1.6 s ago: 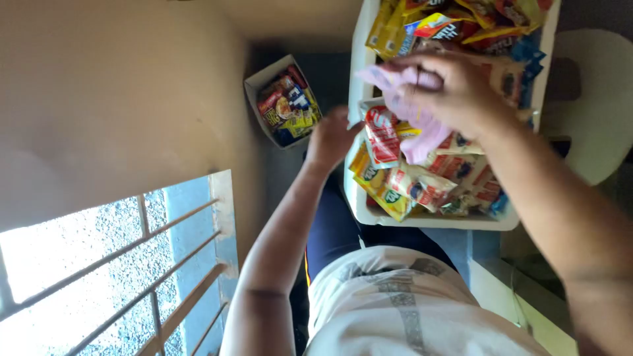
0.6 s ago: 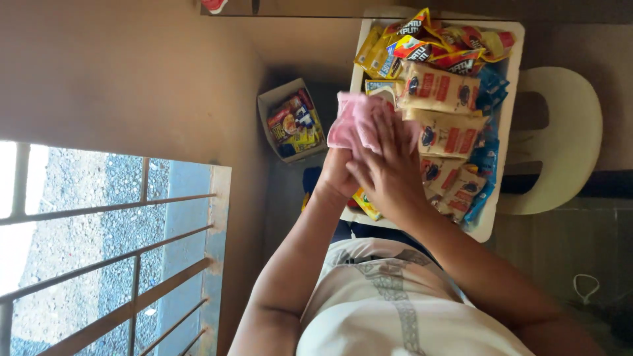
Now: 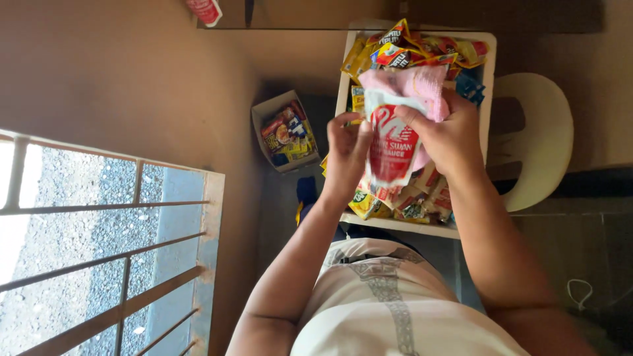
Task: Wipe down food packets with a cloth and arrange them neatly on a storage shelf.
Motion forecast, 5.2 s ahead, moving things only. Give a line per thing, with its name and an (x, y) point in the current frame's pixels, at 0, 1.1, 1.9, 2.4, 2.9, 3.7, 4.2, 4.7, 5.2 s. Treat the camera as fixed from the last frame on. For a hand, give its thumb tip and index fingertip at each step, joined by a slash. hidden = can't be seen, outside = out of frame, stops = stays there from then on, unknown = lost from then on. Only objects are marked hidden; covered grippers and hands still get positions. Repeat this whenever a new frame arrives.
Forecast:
pink cloth: (417, 91) (389, 106) (414, 121) (337, 61) outside outside outside (446, 60) (448, 88)
white and red Silver Swan pouch: (393, 140) (360, 118) (372, 109) (310, 58) outside outside outside stops
left hand: (371, 127)/(369, 122) (333, 124)/(363, 105) (364, 129)/(364, 107) (294, 69)/(286, 50) outside outside (290, 31)/(282, 4) (412, 84)/(419, 69) (428, 80)/(429, 75)
right hand: (400, 111)/(409, 88) (368, 138)/(378, 109) (388, 119)/(394, 95) (316, 62)/(318, 41) outside outside (291, 14)/outside (451, 62)/(459, 42) (458, 72)/(460, 64)

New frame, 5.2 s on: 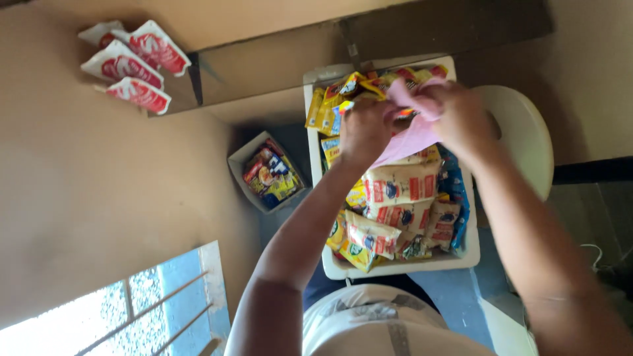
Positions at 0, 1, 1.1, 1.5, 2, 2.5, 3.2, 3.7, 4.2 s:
pink cloth: (412, 124) (330, 148) (326, 152) (347, 160) (391, 166) (346, 230) (341, 194) (335, 221) (244, 145)
red and yellow Datu Puti pouch: (381, 111) (359, 214) (347, 206) (355, 217) (326, 199) (298, 199) (314, 186) (284, 193) (204, 118)
left hand: (390, 116)/(390, 111) (328, 183)/(344, 160) (324, 182)/(343, 160) (328, 200)/(349, 185) (332, 202)/(342, 189) (315, 192)/(323, 185) (359, 225)/(317, 186) (278, 201)/(272, 178) (198, 132)/(192, 118)
right hand: (419, 105)/(418, 97) (331, 168)/(330, 136) (336, 186)/(332, 163) (348, 190)/(347, 147) (384, 165)/(387, 140) (350, 248)/(337, 234) (340, 230)/(332, 205) (320, 208)/(313, 177) (230, 135)/(224, 119)

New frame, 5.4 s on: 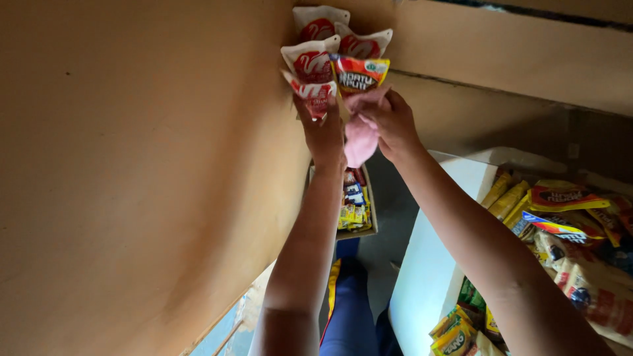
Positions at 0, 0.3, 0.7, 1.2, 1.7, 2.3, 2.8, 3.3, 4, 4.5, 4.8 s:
pink cloth: (362, 129) (355, 126) (379, 147) (595, 253) (599, 240) outside (626, 330) outside outside outside (574, 355)
red and yellow Datu Puti pouch: (359, 77) (352, 76) (334, 68) stops
red and yellow Datu Puti pouch: (614, 215) (614, 215) (614, 215) (614, 215) (600, 211) outside outside (522, 319) (545, 341) (607, 326) (553, 351)
left hand: (334, 103)/(299, 93) (331, 93)/(295, 90) (340, 117)/(307, 123) (530, 204)/(528, 186) (589, 226)/(592, 221) outside outside (539, 336)/(549, 325) outside/(573, 355) outside outside/(563, 351)
right hand: (360, 109)/(364, 92) (355, 100)/(360, 89) (376, 125)/(382, 115) (611, 235)/(626, 199) (597, 231)/(608, 215) outside (597, 336)/(610, 316) outside outside outside outside/(573, 348)

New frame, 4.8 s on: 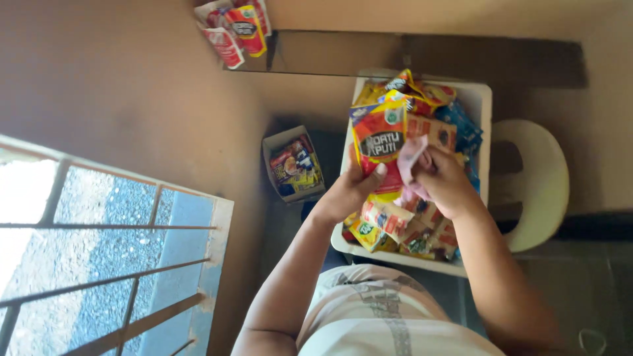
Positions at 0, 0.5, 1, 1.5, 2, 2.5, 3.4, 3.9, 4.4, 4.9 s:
pink cloth: (411, 163) (326, 113) (307, 41) (293, 32) (291, 35) (387, 63) (433, 55) (358, 167) (391, 160) (384, 181)
red and yellow Datu Puti pouch: (380, 146) (302, 97) (288, 32) (280, 7) (276, 6) (287, 20) stops
red and yellow Datu Puti pouch: (401, 83) (401, 83) (401, 83) (401, 83) (401, 83) (400, 88) (400, 101) (368, 145) (360, 169) (347, 168)
left hand: (383, 166)/(376, 136) (302, 108)/(296, 91) (273, 38)/(271, 35) (278, 15)/(268, 8) (286, 32)/(266, 15) (362, 76)/(359, 58) (397, 111)/(398, 69) (374, 182)/(374, 156) (343, 161)/(360, 154) (364, 167)/(367, 165)
right hand: (412, 170)/(409, 158) (324, 112)/(322, 94) (304, 31)/(305, 11) (288, 26)/(288, 13) (287, 29)/(282, 16) (391, 60)/(382, 47) (443, 72)/(439, 41) (363, 168)/(368, 136) (398, 173)/(396, 160) (380, 204)/(369, 185)

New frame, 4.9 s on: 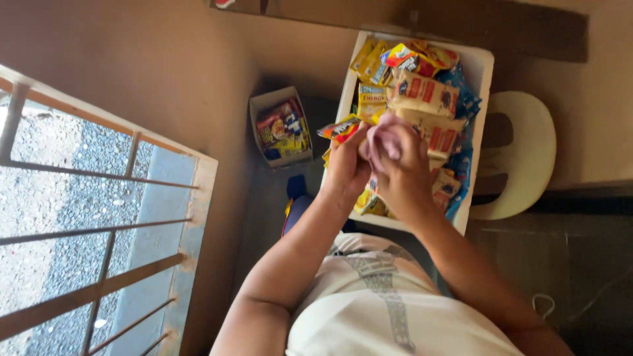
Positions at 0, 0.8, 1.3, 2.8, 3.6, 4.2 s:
pink cloth: (384, 138) (407, 132) (408, 150) (299, 17) (282, 7) (327, 7)
red and yellow Datu Puti pouch: (343, 130) (356, 107) (363, 107) outside outside outside
left hand: (361, 128)/(365, 126) (380, 115)/(365, 104) (393, 129)/(367, 106) (284, 3)/outside outside (307, 30)/(296, 16)
right hand: (379, 162)/(368, 141) (396, 157)/(399, 135) (398, 167)/(401, 144) outside outside outside

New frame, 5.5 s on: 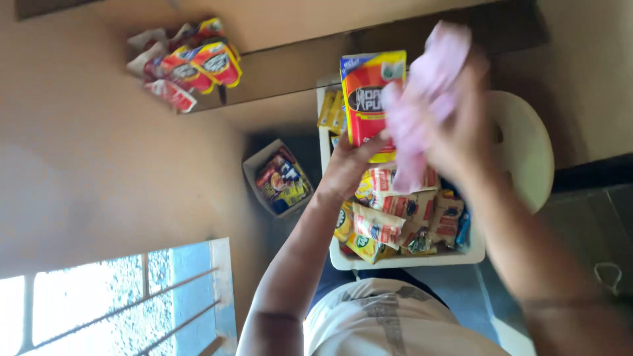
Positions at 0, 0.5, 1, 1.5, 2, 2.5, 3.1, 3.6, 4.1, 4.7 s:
pink cloth: (425, 99) (385, 175) (356, 203) (344, 210) (361, 218) (369, 185) (331, 195) (291, 123) (270, 70) (268, 79)
red and yellow Datu Puti pouch: (373, 104) (373, 206) (320, 187) (319, 199) (314, 192) (353, 191) (303, 164) (268, 93) (252, 46) (248, 45)
left hand: (388, 139)/(385, 116) (375, 232)/(366, 188) (326, 191)/(336, 184) (327, 197)/(339, 189) (330, 197)/(332, 187) (377, 227)/(365, 196) (305, 189)/(289, 166) (270, 113)/(254, 95) (255, 54)/(242, 42) (258, 67)/(240, 56)
right hand: (410, 96)/(429, 67) (379, 185)/(367, 155) (351, 223)/(347, 207) (357, 230)/(343, 216) (362, 229)/(352, 221) (356, 195)/(355, 171) (320, 183)/(315, 170) (280, 106)/(277, 95) (258, 54)/(255, 34) (250, 63)/(252, 53)

